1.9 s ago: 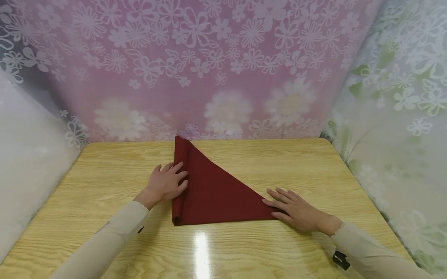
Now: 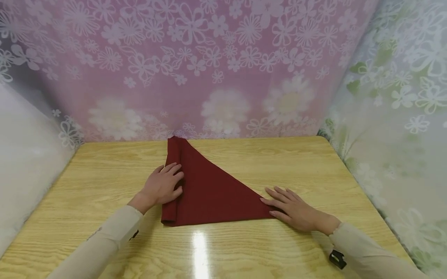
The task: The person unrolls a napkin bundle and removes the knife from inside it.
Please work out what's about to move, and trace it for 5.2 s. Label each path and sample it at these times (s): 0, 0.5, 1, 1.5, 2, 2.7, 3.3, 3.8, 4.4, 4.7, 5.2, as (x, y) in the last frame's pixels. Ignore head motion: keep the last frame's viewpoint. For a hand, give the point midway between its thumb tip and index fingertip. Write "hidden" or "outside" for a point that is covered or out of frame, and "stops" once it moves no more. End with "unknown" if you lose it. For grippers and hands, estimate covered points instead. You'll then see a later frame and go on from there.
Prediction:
left hand: (187, 181) (187, 182) (182, 179) (175, 182) (173, 184) unknown

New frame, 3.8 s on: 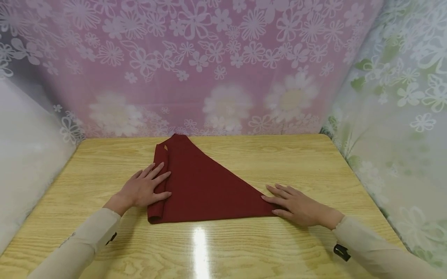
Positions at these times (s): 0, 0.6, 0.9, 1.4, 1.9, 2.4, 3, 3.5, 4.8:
gold table knife: (166, 148) (166, 148) (166, 148) (165, 149) (159, 151) (152, 154) stops
left hand: (175, 182) (174, 179) (174, 177) (174, 176) (166, 175) (161, 179) (161, 179) (161, 180) (166, 185)

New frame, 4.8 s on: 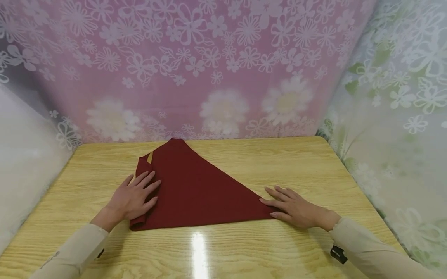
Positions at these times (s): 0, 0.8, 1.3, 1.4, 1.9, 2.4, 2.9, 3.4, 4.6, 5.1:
gold table knife: (149, 158) (150, 159) (150, 159) (150, 159) (149, 160) (132, 165) stops
left hand: (164, 189) (157, 189) (157, 187) (157, 187) (151, 186) (142, 185) (142, 189) (142, 189) (141, 189) (138, 189)

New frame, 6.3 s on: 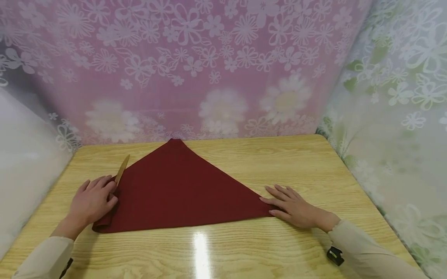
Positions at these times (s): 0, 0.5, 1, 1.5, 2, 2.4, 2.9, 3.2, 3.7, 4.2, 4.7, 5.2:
gold table knife: (120, 174) (120, 174) (119, 175) (119, 175) (120, 175) (120, 175) (119, 177) (118, 178) (116, 182) stops
left hand: (120, 192) (123, 194) (123, 199) (124, 202) (124, 199) (122, 201) (117, 200) (114, 200) (103, 202) (100, 204) (113, 201) (111, 209)

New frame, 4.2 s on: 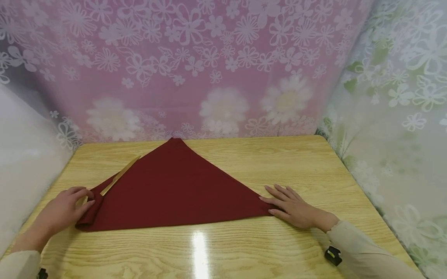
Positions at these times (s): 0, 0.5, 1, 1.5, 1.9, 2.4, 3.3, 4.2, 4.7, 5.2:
left hand: (101, 201) (114, 199) (112, 207) (108, 208) (107, 210) (108, 210) (107, 205) (84, 211) (81, 211) (80, 219)

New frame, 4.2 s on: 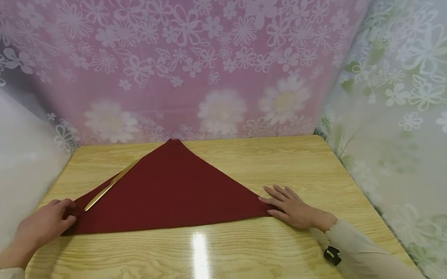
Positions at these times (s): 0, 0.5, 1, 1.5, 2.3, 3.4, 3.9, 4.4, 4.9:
left hand: (83, 213) (79, 214) (78, 222) (82, 225) (73, 216) (50, 224) (51, 224) (53, 225) (49, 225)

